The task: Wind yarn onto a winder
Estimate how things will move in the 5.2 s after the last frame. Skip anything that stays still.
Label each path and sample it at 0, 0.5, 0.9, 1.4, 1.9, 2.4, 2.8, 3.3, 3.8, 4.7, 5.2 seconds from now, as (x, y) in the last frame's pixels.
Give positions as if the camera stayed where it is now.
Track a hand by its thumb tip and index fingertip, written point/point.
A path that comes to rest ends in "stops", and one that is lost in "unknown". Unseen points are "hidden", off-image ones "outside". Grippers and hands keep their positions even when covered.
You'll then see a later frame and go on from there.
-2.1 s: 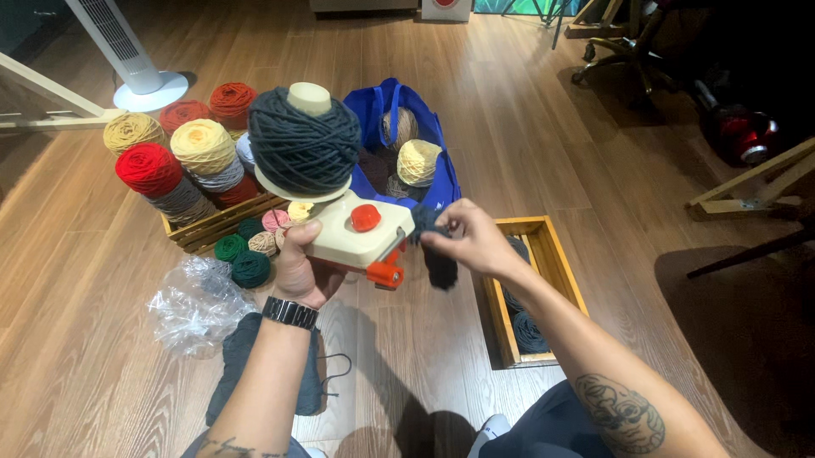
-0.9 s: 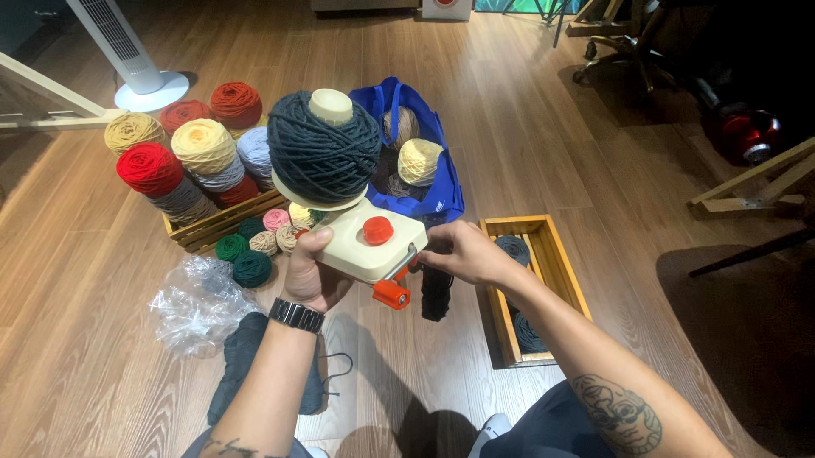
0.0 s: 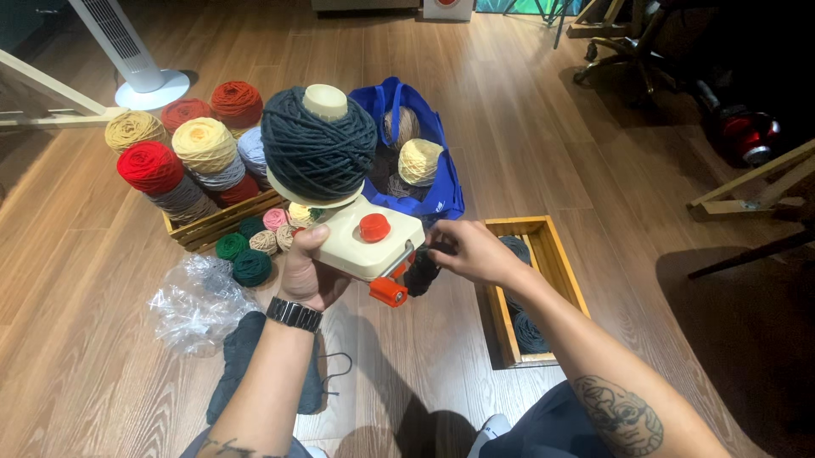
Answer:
cream and orange yarn winder with dark yarn cake: (352, 226) (356, 229) (360, 229) (369, 217) (359, 212) (384, 225) (372, 221) (392, 228) (374, 221) (378, 218) (381, 224)
loose bundle of dark gray yarn: (423, 267) (423, 269) (351, 349) (351, 349) (351, 349) (351, 349) (351, 349) (351, 349) (351, 349) (351, 349) (397, 298)
left hand: (327, 221)/(359, 200) (330, 222)/(363, 200) (336, 223)/(365, 199) (354, 217)/(370, 197) (351, 212)/(329, 200) (388, 227)/(379, 216) (370, 217)/(347, 209) (384, 230)/(367, 216) (365, 222)/(342, 206) (371, 219)/(347, 205) (372, 221)/(370, 208)
right hand: (430, 254)/(427, 243) (445, 257)/(442, 257) (449, 275)/(453, 272) (456, 189)/(427, 209) (440, 206)/(430, 214) (455, 210)/(451, 204) (444, 240)/(440, 235) (463, 196)/(461, 192) (432, 268)/(434, 264) (444, 257)/(444, 250) (442, 232)/(441, 244)

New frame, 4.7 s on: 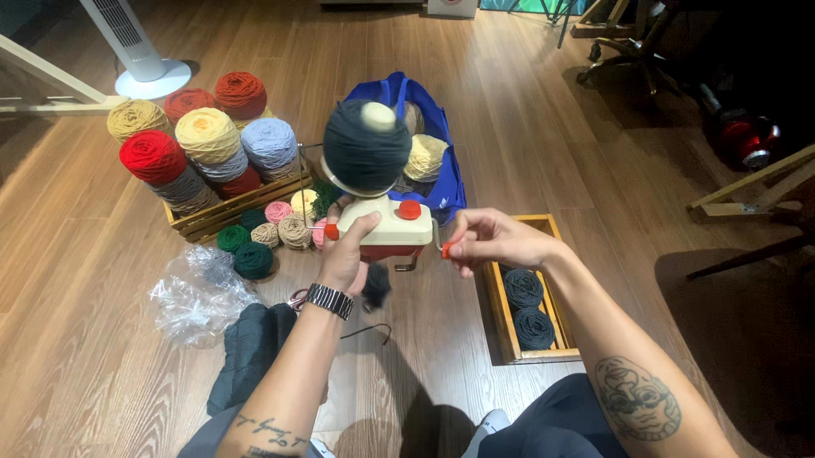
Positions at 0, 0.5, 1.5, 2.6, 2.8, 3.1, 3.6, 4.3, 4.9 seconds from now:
cream and orange yarn winder with dark yarn cake: (383, 212) (386, 218) (343, 221) (360, 229) (378, 222) (377, 207) (388, 211) (384, 221) (396, 222)
loose bundle of dark gray yarn: (374, 286) (400, 271) (448, 242) (464, 297) stops
left hand: (376, 213)/(352, 199) (378, 215)/(375, 203) (317, 220)/(362, 199) (332, 229)/(363, 196) (358, 225)/(384, 193) (368, 207)/(368, 196) (382, 212)/(373, 201) (381, 221)/(358, 211) (388, 221)/(373, 208)
right hand: (450, 253)/(450, 245) (447, 228)/(445, 240) (451, 262)/(451, 226) (467, 217)/(465, 208) (450, 196)/(432, 212) (443, 211)/(435, 218) (453, 215)/(454, 204) (447, 269)/(443, 260) (467, 197)/(465, 191)

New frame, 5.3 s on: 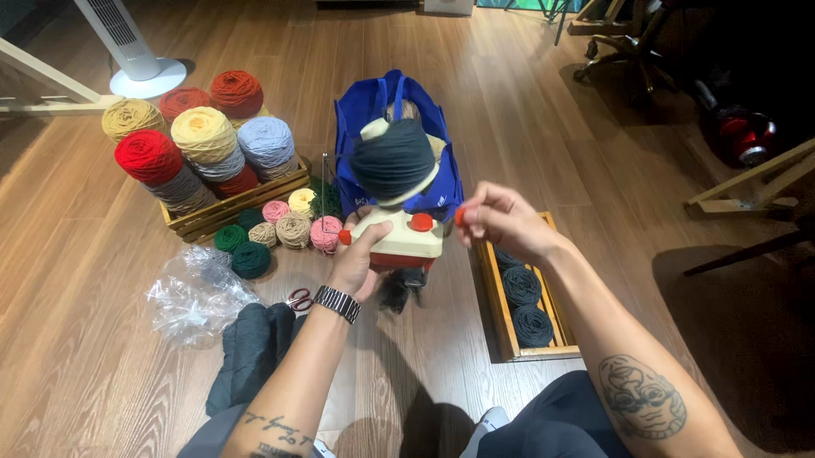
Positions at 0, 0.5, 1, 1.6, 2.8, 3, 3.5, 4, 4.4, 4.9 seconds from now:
cream and orange yarn winder with dark yarn cake: (396, 225) (383, 220) (390, 225) (382, 231) (361, 255) (367, 254) (382, 246) (385, 259) (371, 246) (371, 244)
loose bundle of dark gray yarn: (401, 288) (401, 288) hidden hidden (431, 241) (435, 238) (446, 250) (459, 249) (447, 232) (469, 253)
left hand: (390, 225)/(372, 210) (378, 220)/(357, 204) (376, 227)/(378, 206) (350, 230)/(388, 217) (322, 256)/(373, 223) (324, 254)/(379, 226) (353, 244)/(405, 220) (354, 247)/(389, 259) (341, 245)/(382, 217) (335, 244)/(380, 221)
right hand: (466, 212)/(465, 211) (442, 269)/(440, 260) (457, 211)/(447, 214) (377, 285)/(374, 275) (442, 269)/(438, 232) (452, 244)/(450, 228) (448, 224)/(451, 233) (459, 215)/(462, 234) (457, 214)/(451, 212) (465, 217)/(460, 230)

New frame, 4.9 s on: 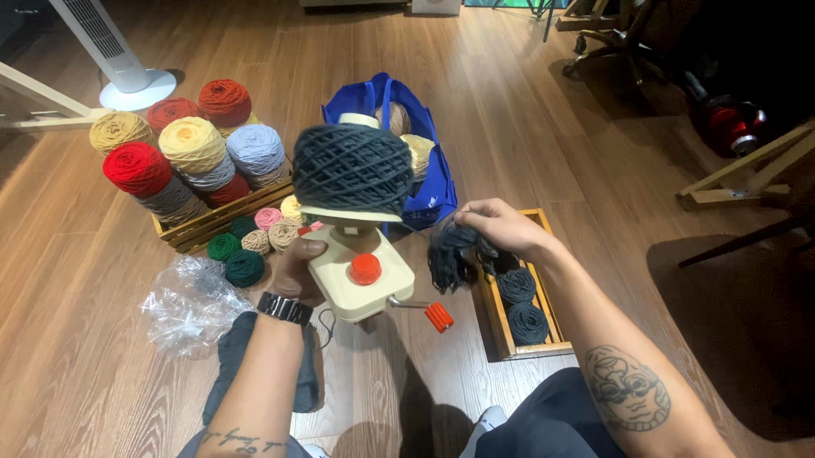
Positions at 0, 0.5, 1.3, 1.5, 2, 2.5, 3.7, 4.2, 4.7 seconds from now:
cream and orange yarn winder with dark yarn cake: (358, 247) (315, 235) (224, 211) (268, 217) (279, 218) (236, 211) (328, 209) (358, 225) (355, 219)
loose bundle of dark gray yarn: (458, 252) (459, 274) (490, 241) (462, 208) (465, 267) (481, 262) (331, 304) stops
left hand: (321, 248)/(366, 223) (283, 238)/(327, 206) (189, 236)/(265, 179) (232, 229)/(275, 192) (243, 232)/(285, 195) (197, 229)/(244, 174) (310, 214)/(328, 191) (344, 229)/(331, 213) (339, 220)/(328, 199)
right hand: (453, 216)/(449, 229) (464, 245)/(466, 253) (488, 213)/(485, 219) (474, 186)/(468, 187) (475, 228)/(467, 229) (488, 259)/(476, 243) (414, 220)/(406, 210) (419, 231)/(418, 220) (415, 268)/(415, 257)

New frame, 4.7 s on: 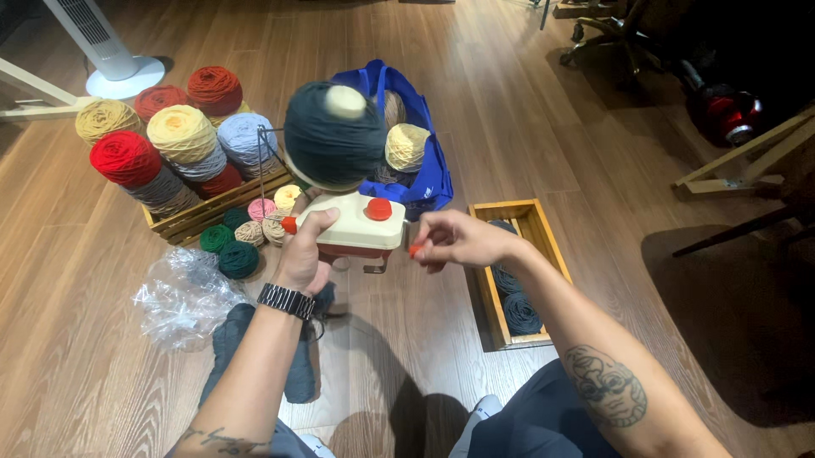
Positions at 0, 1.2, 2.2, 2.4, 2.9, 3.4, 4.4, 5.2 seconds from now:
cream and orange yarn winder with dark yarn cake: (353, 210) (360, 218) (370, 219) (371, 219) (360, 215) (377, 219) (370, 214) (381, 229)
left hand: (336, 211)/(325, 189) (345, 215)/(332, 195) (354, 220)/(346, 205) (353, 213)/(344, 199) (345, 221)/(336, 208) (363, 216)/(349, 199) (362, 216)/(333, 194) (349, 228)/(380, 209)
right hand: (414, 259)/(414, 248) (424, 285)/(415, 265) (445, 192)/(444, 183) (448, 187)/(446, 178) (422, 285)/(418, 268) (441, 210)/(447, 194) (424, 261)/(423, 251) (404, 266)/(387, 222)

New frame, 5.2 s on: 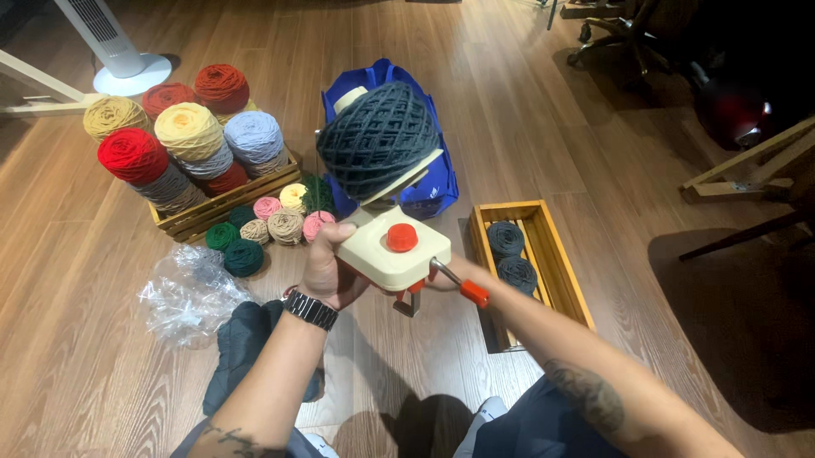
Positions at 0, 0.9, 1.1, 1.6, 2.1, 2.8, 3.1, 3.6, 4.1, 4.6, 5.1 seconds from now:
cream and orange yarn winder with dark yarn cake: (386, 228) (328, 202) (336, 200) (353, 201) (372, 215) (372, 216) (373, 213) (364, 208) (362, 204) (368, 203) (377, 217)
loose bundle of dark gray yarn: hidden (434, 267) (369, 314) stops
left hand: (354, 227)/(386, 208) (295, 205)/(328, 178) (304, 207)/(335, 182) (335, 204)/(352, 180) (356, 213)/(362, 199) (353, 211)/(361, 185) (356, 207)/(344, 189) (351, 206)/(331, 191) (346, 206)/(331, 189) (359, 201)/(350, 184) (361, 214)/(348, 195)
right hand: (409, 265)/(391, 221) (435, 234)/(439, 239) (436, 243)/(434, 245) (430, 218)/(422, 229) (465, 169)/(453, 174) (440, 187)/(426, 197) (461, 167)/(459, 190) (427, 260)/(426, 251) (422, 258)/(421, 246) (450, 182)/(452, 173) (454, 185)/(452, 184)

